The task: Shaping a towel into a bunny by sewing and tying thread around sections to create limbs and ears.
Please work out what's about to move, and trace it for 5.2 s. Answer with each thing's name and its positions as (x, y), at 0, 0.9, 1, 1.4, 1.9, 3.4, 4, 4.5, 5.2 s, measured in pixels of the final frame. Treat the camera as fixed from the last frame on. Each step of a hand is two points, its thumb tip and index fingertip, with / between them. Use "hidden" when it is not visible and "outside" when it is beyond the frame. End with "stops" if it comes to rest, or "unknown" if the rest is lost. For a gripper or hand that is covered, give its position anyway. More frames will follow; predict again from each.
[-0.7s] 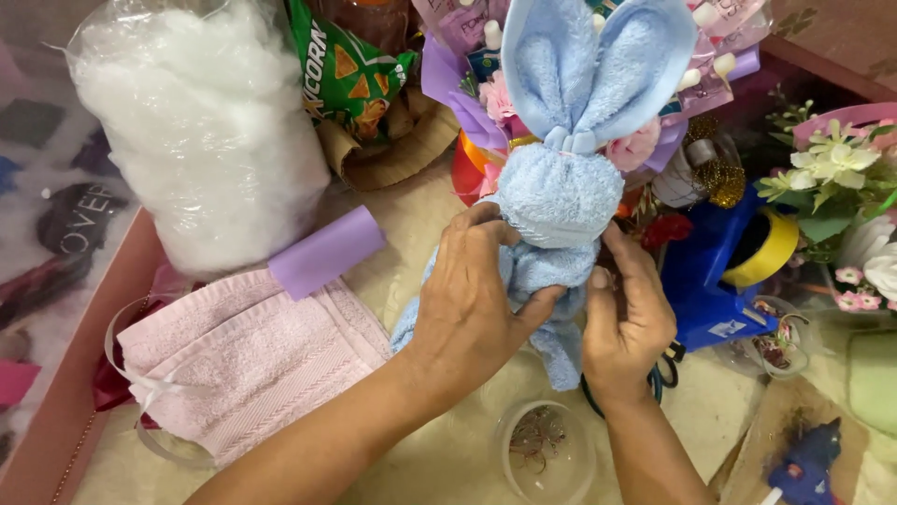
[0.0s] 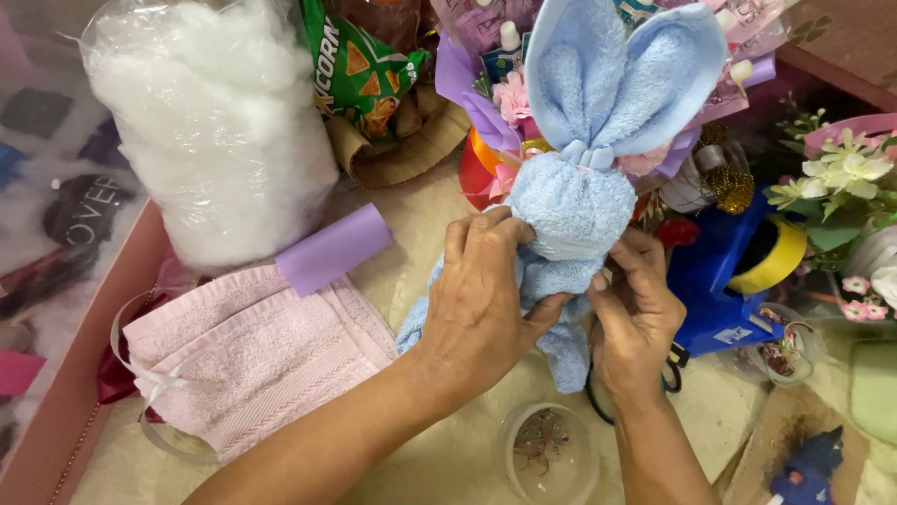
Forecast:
left hand: (561, 295)/(524, 234) (563, 300)/(532, 226) (566, 307)/(536, 223) (528, 306)/(500, 218) (557, 383)/(543, 353) (585, 488)/(585, 482) (453, 221)/(458, 226) (459, 224)/(493, 215) (476, 241)/(512, 227)
right hand: (591, 274)/(606, 239) (597, 273)/(601, 233) (610, 271)/(609, 233) (608, 304)/(656, 218) (582, 290)/(647, 209) (582, 288)/(638, 204) (596, 294)/(670, 214) (565, 279)/(639, 218) (505, 287)/(637, 217)

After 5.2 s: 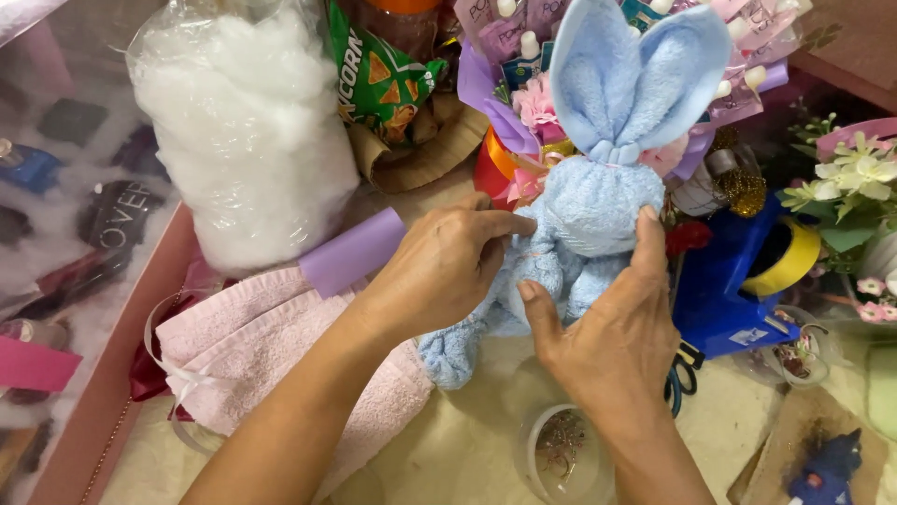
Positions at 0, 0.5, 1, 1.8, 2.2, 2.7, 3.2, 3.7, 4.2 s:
small sewing pin: hidden hidden (519, 197) (522, 211) (523, 216) (517, 236) hidden hidden hidden
left hand: (497, 242)/(531, 229) (488, 230)/(528, 221) (510, 198)/(515, 192) (500, 209)/(520, 204) (507, 212)/(519, 209) (506, 237)/(506, 240) (500, 238)/(508, 240) (501, 253)/(514, 243) (528, 263)/(533, 237)
right hand: (526, 286)/(656, 217) (558, 286)/(652, 212) (559, 285)/(648, 207) stops

